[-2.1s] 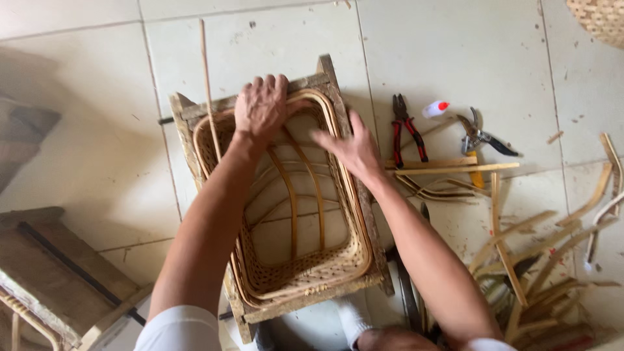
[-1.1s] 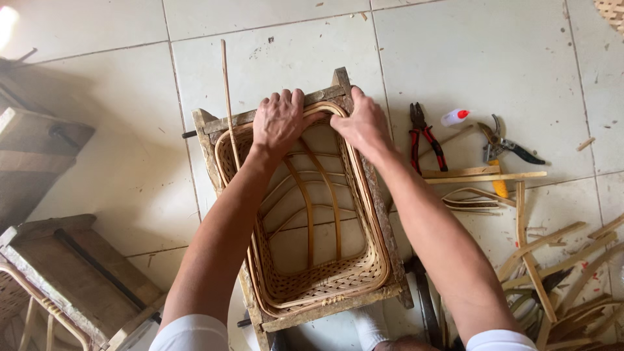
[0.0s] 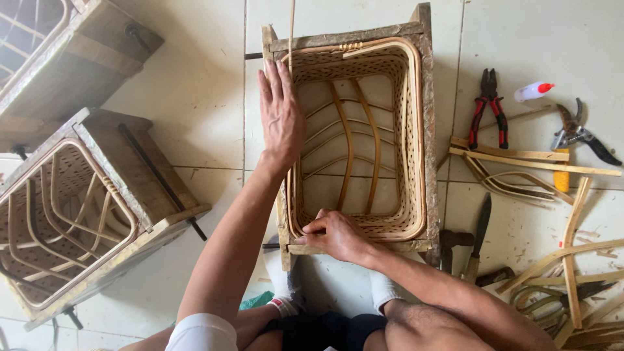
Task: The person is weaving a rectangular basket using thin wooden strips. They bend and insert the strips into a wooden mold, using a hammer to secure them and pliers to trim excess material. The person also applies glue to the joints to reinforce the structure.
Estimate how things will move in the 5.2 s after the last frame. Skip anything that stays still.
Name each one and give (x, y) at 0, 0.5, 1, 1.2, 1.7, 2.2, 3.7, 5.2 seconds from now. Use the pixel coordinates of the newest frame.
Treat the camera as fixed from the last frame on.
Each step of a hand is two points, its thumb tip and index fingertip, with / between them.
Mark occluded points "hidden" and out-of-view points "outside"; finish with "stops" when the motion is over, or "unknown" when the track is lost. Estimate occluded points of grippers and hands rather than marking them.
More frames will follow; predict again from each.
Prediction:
left hand: (285, 109)/(278, 63) (282, 116)/(274, 65) (286, 117)/(272, 71) (287, 117)/(274, 71) (307, 97)/(257, 68) (291, 97)/(247, 65) (284, 107)/(252, 72) (302, 105)/(251, 68)
right hand: (305, 241)/(306, 231) (315, 257)/(310, 223) (321, 73)/(300, 45) (298, 31)/(279, 11) (321, 59)/(327, 64) (312, 62)/(313, 64) (291, 235)/(308, 232) (375, 48)/(383, 55)

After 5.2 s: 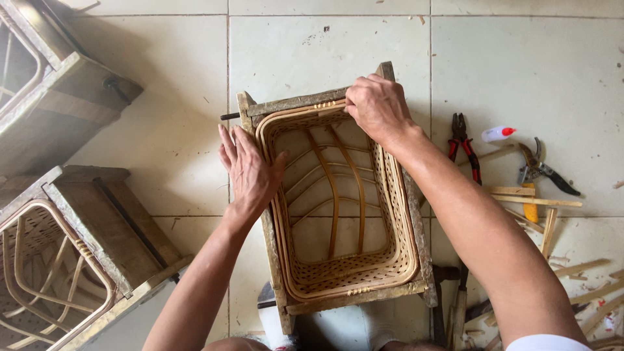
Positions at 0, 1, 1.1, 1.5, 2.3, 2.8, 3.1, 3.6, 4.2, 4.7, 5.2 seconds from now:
wooden mold with woven basket: (336, 197) (337, 190) (334, 195) (334, 187) (325, 193) (326, 191) (331, 192) (333, 197) (325, 199) (325, 197) (324, 192)
pruning shears with yellow and black handles: (534, 172) (534, 172) (534, 172) (534, 172) (534, 172) (525, 174) (525, 176) outside (339, 168) (333, 160) (330, 155)
left hand: (284, 156)/(233, 125) (299, 117)/(314, 106) (295, 112)/(313, 104) (295, 115)/(319, 98) (299, 114)/(313, 109) (301, 116)/(305, 109) (307, 109)/(311, 102) (298, 116)/(315, 107) stops
right hand: (348, 102)/(355, 108) (365, 101)/(403, 68) (378, 106)/(391, 93) (379, 108)/(398, 83) (512, 123)/(512, 118) (509, 183)/(550, 163) (516, 198)/(544, 184) outside (327, 187)/(334, 195) (328, 179)/(329, 180) (330, 177)/(338, 183)

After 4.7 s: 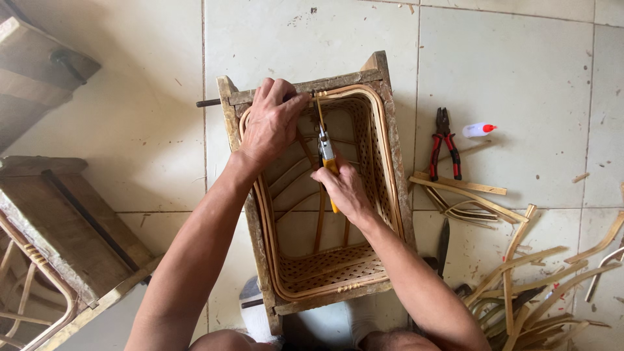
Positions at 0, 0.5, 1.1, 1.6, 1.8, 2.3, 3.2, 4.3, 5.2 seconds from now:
wooden mold with woven basket: (320, 191) (319, 185) (322, 187) (326, 187) (329, 184) (326, 189) (330, 183) (325, 188) (330, 195)
long thin rattan rim strip: (341, 283) (337, 282) (344, 280) (349, 279) (350, 277) (349, 280) (354, 276) (350, 281) (352, 286)
pruning shears with yellow and black handles: (327, 151) (324, 145) (518, 130) (515, 157) (526, 155) stops
left hand: (299, 108)/(309, 95) (295, 106)/(306, 93) (284, 106)/(315, 91) (314, 111)/(313, 100) (312, 111)/(307, 93) (309, 114)/(307, 95) (316, 117)/(317, 109) (321, 120)/(314, 114) (309, 128)/(306, 123)
right hand: (320, 170)/(320, 171) (322, 168)/(330, 174) (479, 152)/(493, 128) (491, 165)/(541, 145) (464, 142)/(464, 131) (318, 98)/(317, 106) (326, 105)/(328, 100) (365, 108)/(383, 90) (361, 93)/(349, 99)

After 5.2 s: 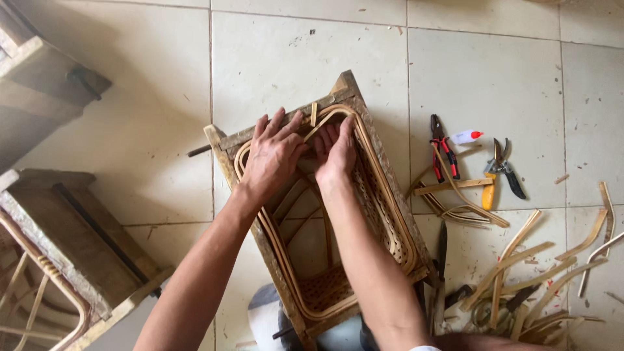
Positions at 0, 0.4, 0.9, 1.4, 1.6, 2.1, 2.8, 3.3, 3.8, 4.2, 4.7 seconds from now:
wooden mold with woven basket: (324, 213) (327, 217) (322, 214) (311, 200) (309, 198) (310, 200) (306, 198) (311, 197) (306, 195) (309, 197) (312, 202)
long thin rattan rim strip: (349, 300) (339, 314) (369, 293) (362, 288) (358, 292) (362, 289) (354, 287) (357, 287) (352, 283) (351, 283) (356, 288)
dark metal hammer: (421, 297) (421, 297) (421, 297) (421, 297) (421, 297) (421, 297) (420, 283) (470, 300) (370, 321) (394, 301) (435, 254)
left hand: (302, 150)/(299, 146) (302, 151)/(303, 148) (300, 145)/(303, 144) (299, 141)/(292, 141) (299, 143)/(292, 141) (297, 147)/(291, 144) (293, 145)/(288, 140) (296, 141)/(291, 142) (289, 139)/(288, 140) (292, 137)/(290, 139) (299, 138)/(294, 137)
right hand: (349, 118)/(337, 123) (357, 109)/(343, 108) (328, 160)/(326, 156) (406, 277)/(389, 262) (411, 254)/(422, 267) (409, 272)/(419, 265) (406, 287)/(418, 273) (466, 324)/(465, 316) (388, 330)/(374, 302) (408, 314)/(395, 289) (446, 276)/(447, 260)

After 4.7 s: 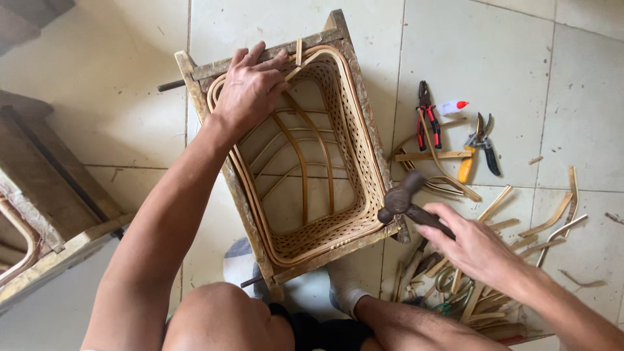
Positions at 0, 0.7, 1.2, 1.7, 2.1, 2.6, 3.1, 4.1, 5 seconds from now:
wooden mold with woven basket: (295, 156) (299, 155) (300, 152) (295, 152) (295, 157) (298, 153) (299, 161) stops
long thin rattan rim strip: (333, 244) (339, 242) (320, 244) (320, 238) (330, 238) (335, 235) (332, 237) (346, 243) (330, 243)
dark metal hammer: (414, 211) (386, 203) (321, 209) (318, 214) (379, 243) (419, 223) (431, 232) (389, 250) (389, 250)
left hand: (287, 85)/(282, 84) (289, 82)/(287, 84) (286, 84)/(282, 85) (276, 81)/(274, 76) (278, 79)/(278, 72) (280, 78)/(279, 74) (274, 83)/(276, 79) (273, 93)/(272, 91) (269, 90)/(267, 83)
right hand: (422, 233)/(425, 219) (398, 215)/(399, 197) (326, 235)/(323, 218) (331, 236)/(324, 223) (387, 246)/(380, 234) (416, 239)/(415, 231) (422, 246)/(422, 239) (466, 224)/(468, 213) (230, 167)/(220, 160)

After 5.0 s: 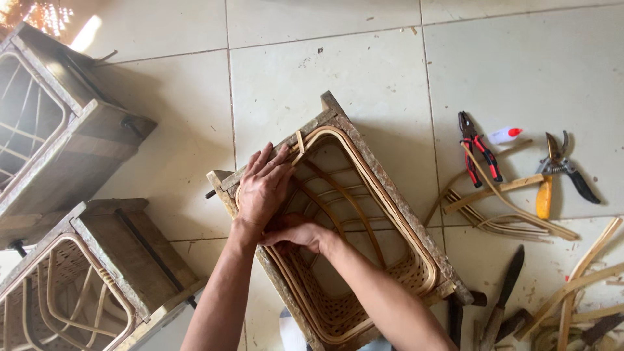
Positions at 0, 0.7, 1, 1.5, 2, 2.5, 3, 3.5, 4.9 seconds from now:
wooden mold with woven basket: (333, 232) (334, 236) (337, 233) (333, 234) (337, 235) (328, 242) (321, 231) (324, 230) (316, 228)
long thin rattan rim strip: (366, 324) (367, 328) (356, 330) (341, 340) (349, 341) (372, 330) (372, 320) (374, 316) (377, 311)
short rattan offcut: (299, 141) (299, 141) (299, 141) (299, 141) (299, 141) (298, 133) (318, 84) stops
curved flat bamboo strip: (505, 202) (505, 202) (505, 202) (505, 202) (505, 202) (505, 202) (505, 202) (526, 221) (376, 227)
left hand: (290, 169)/(287, 164) (289, 168)/(285, 162) (293, 164)/(286, 144) (292, 165)/(286, 147) (292, 164)/(285, 147) (290, 164)/(274, 144) (285, 164)/(284, 149) (281, 164)/(277, 149) (283, 160)/(281, 138)
right hand: (263, 243)/(258, 235) (329, 186)/(321, 183) (378, 172)/(358, 164) (373, 177)/(360, 166) (376, 181)/(362, 166) (297, 141)/(311, 137) (494, 171)/(501, 153) (462, 159)/(465, 157) (305, 158)/(295, 140)

